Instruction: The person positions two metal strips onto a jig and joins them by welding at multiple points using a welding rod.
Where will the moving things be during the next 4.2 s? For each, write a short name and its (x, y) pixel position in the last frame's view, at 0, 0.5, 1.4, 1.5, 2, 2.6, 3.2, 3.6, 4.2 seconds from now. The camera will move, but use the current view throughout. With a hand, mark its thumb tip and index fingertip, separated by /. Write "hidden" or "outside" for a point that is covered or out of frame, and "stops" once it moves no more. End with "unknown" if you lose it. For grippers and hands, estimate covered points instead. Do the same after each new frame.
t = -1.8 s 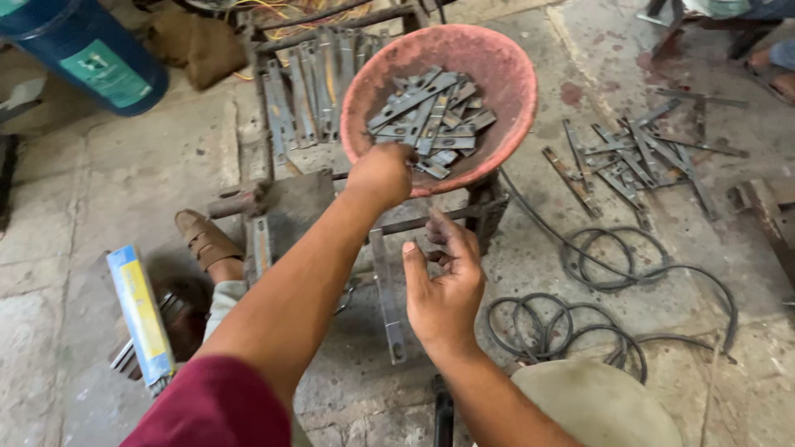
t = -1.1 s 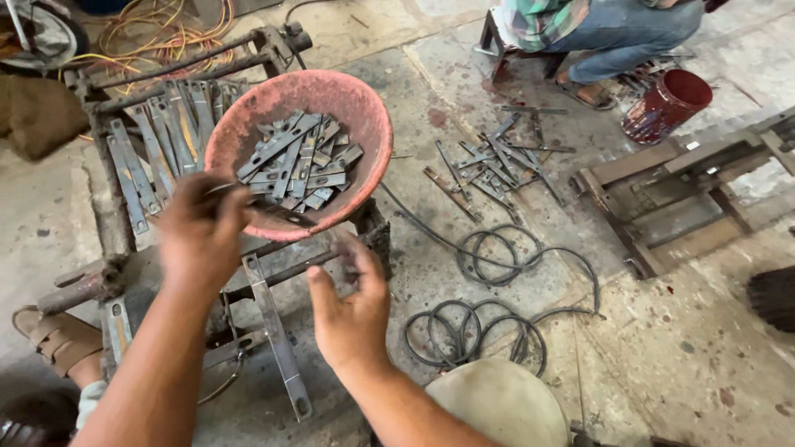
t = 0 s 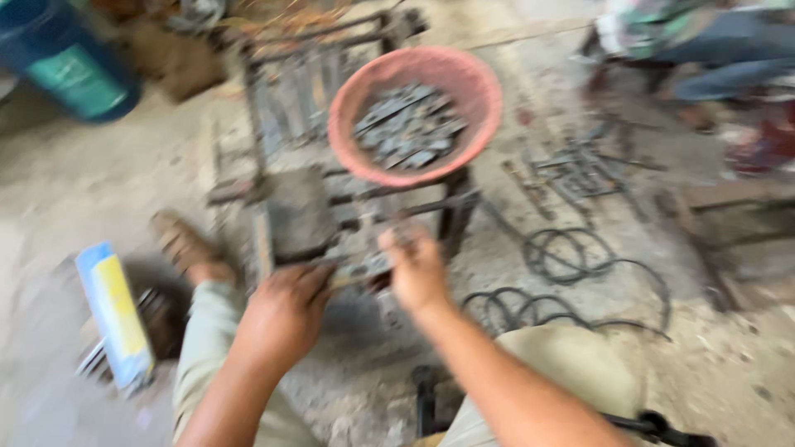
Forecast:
slotted metal crosspiece strip: (342, 273) (327, 261) stops
slotted metal strip with rust streak: (263, 248) (263, 248) (263, 248) (263, 248) (263, 248) (263, 248) (277, 280) stops
left hand: (325, 290)/(329, 268) (324, 273)/(325, 255) (326, 270)/(328, 252) (327, 269)/(329, 252) (320, 274)/(329, 257) (325, 272)/(332, 256) (285, 269)/(306, 227) stops
right hand: (386, 235)/(389, 215) (443, 196)/(440, 190) (431, 196)/(430, 191) (431, 198)/(430, 192) (392, 215)/(394, 202) (384, 217)/(388, 201) (370, 272)/(348, 214) (372, 272)/(348, 221) (373, 272)/(349, 222)

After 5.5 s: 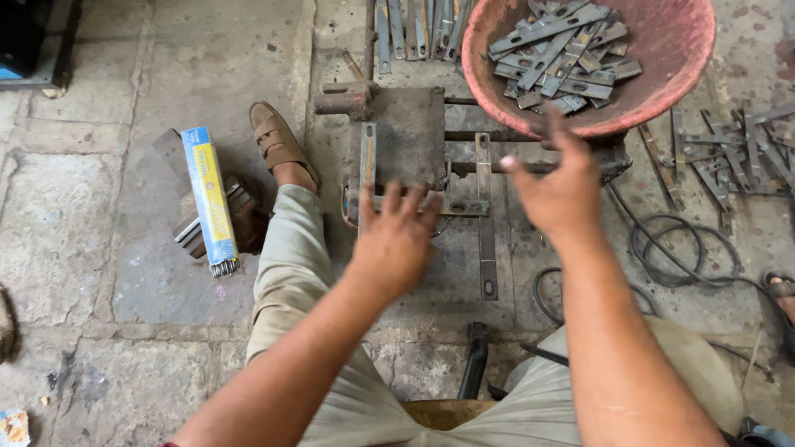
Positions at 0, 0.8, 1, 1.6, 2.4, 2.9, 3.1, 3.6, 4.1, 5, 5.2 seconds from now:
black electrode holder with welding rod: (760, 436) (760, 436) (760, 436) outside (605, 333) (582, 311) (581, 311) (580, 307) (582, 304) (574, 304) (597, 319)
left hand: (418, 242)/(435, 196) (432, 256)/(434, 214) (432, 263)/(438, 211) (440, 266)/(447, 215) (436, 256)/(436, 201) (436, 262)/(437, 208) (436, 259)/(442, 213) (437, 255)/(431, 205) (440, 240)/(442, 197) (433, 251)/(434, 198) (438, 250)/(440, 204)
right hand: (501, 176)/(536, 109) outside outside outside (551, 346)/(609, 336) (532, 326)/(585, 312) (532, 329)/(579, 311) (528, 321)/(571, 299) (533, 319)/(579, 306) (527, 320)/(573, 305) (542, 316)/(588, 307)

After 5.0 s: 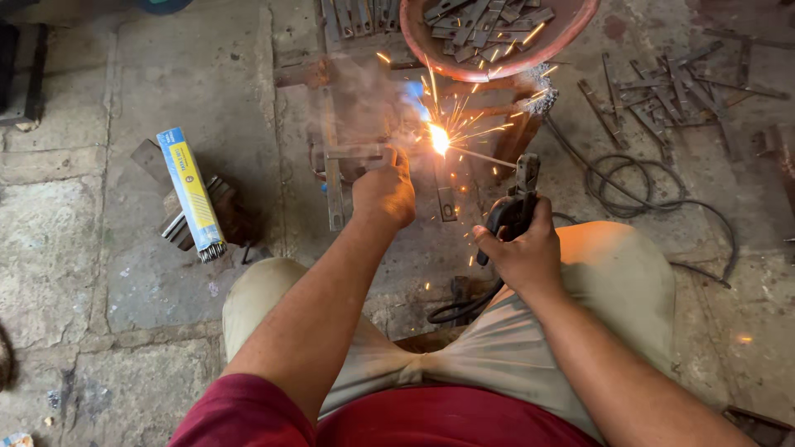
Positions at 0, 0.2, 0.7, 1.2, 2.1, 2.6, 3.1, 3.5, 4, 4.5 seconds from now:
slotted metal crosspiece strip: (379, 150) (379, 152) (394, 159) (385, 154) (379, 150) (382, 152) (379, 148) (380, 155) (386, 156) (387, 153)
black electrode holder with welding rod: (513, 209) (527, 206) (323, 245) (300, 239) (290, 231) (288, 230) (295, 215) (429, 129) (577, 115) (591, 117)
left hand: (396, 198)/(391, 153) (401, 196)/(396, 156) (421, 210)/(422, 162) (392, 202)/(403, 165) (398, 207)/(410, 166) (398, 209)/(411, 165) (402, 210)/(415, 163) (408, 204)/(403, 154) (451, 200)/(436, 194) (459, 196)/(430, 184)
right hand: (478, 230)/(514, 211) (485, 215)/(519, 200) (331, 268)/(318, 212) (300, 257)/(286, 212) (292, 252)/(282, 208) (291, 251)/(277, 208) (295, 238)/(296, 196) (426, 136)/(431, 125) (569, 90)/(578, 85) (563, 101)/(586, 91)

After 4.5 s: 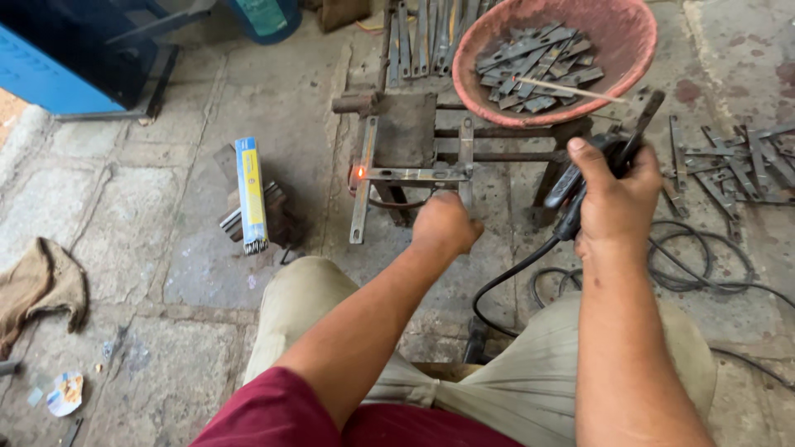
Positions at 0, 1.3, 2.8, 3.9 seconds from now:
slotted metal crosspiece strip: (416, 175) (393, 146) (390, 146) (390, 152)
slotted metal strip with rust streak: (364, 180) (362, 126) (362, 129) (349, 141)
long slotted metal strip: (466, 174) (425, 171) (420, 170) (428, 169)
black electrode holder with welding rod: (602, 161) (471, 191) (466, 192) (490, 181)
left hand: (478, 224)/(453, 209) (358, 163)/(372, 160) (360, 161)/(374, 157) (341, 172)/(356, 167)
right hand: (576, 144)/(603, 136) (448, 210)/(475, 181) (444, 214)/(469, 197) (457, 193)/(485, 177)

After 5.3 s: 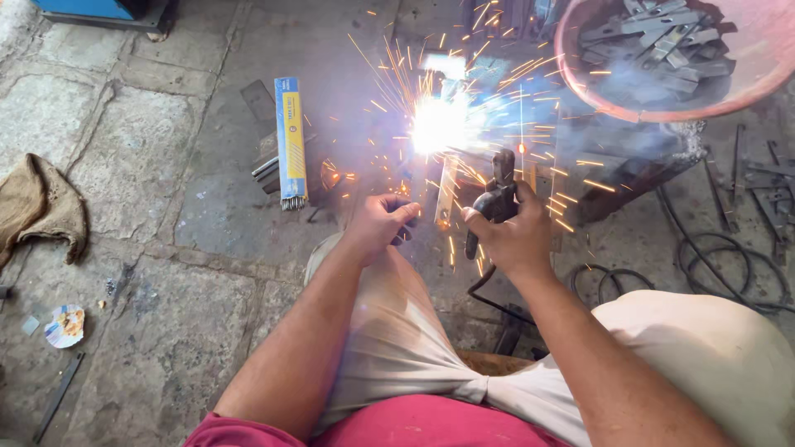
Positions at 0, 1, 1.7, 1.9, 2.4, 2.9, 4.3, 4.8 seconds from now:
slotted metal crosspiece strip: (478, 143) (482, 148) (479, 149) (477, 153) (605, 137) outside hidden hidden
slotted metal strip with rust streak: (422, 155) (425, 157) (423, 149) (421, 151) (522, 116) outside hidden hidden
long slotted metal strip: (523, 143) (532, 145) (531, 147) (529, 165) (694, 163) outside hidden hidden
black electrode holder with welding rod: (497, 199) (498, 202) (542, 190) (622, 205) outside outside hidden hidden
gray flat steel strip with rust patch: hidden hidden hidden hidden hidden hidden outside (470, 11)
dark gray flat steel strip: hidden hidden hidden hidden hidden hidden outside (484, 2)
left hand: (417, 207)/(417, 211) (419, 207)/(419, 215) (420, 205)/(418, 213) (416, 204)/(412, 217) (474, 188)/(476, 195) (719, 299)/(689, 291) (500, 29)/(470, 24) (480, 47)/(450, 36)
right hand: (468, 211)/(489, 201) (468, 215)/(494, 198) (530, 173)/(542, 168) (620, 178)/(601, 187) outside outside (526, 207)/(522, 213) unknown

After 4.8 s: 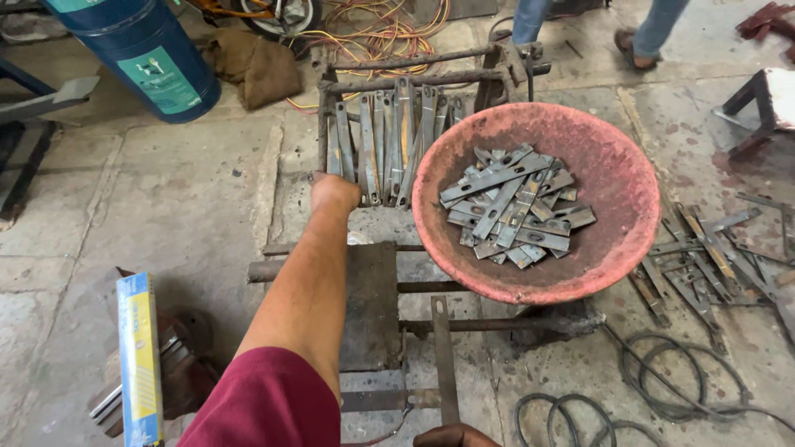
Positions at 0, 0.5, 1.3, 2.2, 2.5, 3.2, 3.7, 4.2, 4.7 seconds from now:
gray flat steel strip with rust patch: (334, 155) (340, 186) (374, 433) (307, 368) (310, 368) (307, 370) (304, 378) (303, 383) (309, 403)
dark gray flat steel strip: (345, 147) (346, 182) (396, 432) (398, 424) (396, 428) (405, 414) (437, 434) (426, 430) (462, 405)
left hand: (354, 188)/(320, 180) (341, 186)/(337, 195) outside (322, 430)/(296, 392) (322, 429)/(294, 389) (322, 423)/(286, 388) (316, 425)/(278, 384) (316, 439)/(289, 391) (286, 403)/(247, 373)

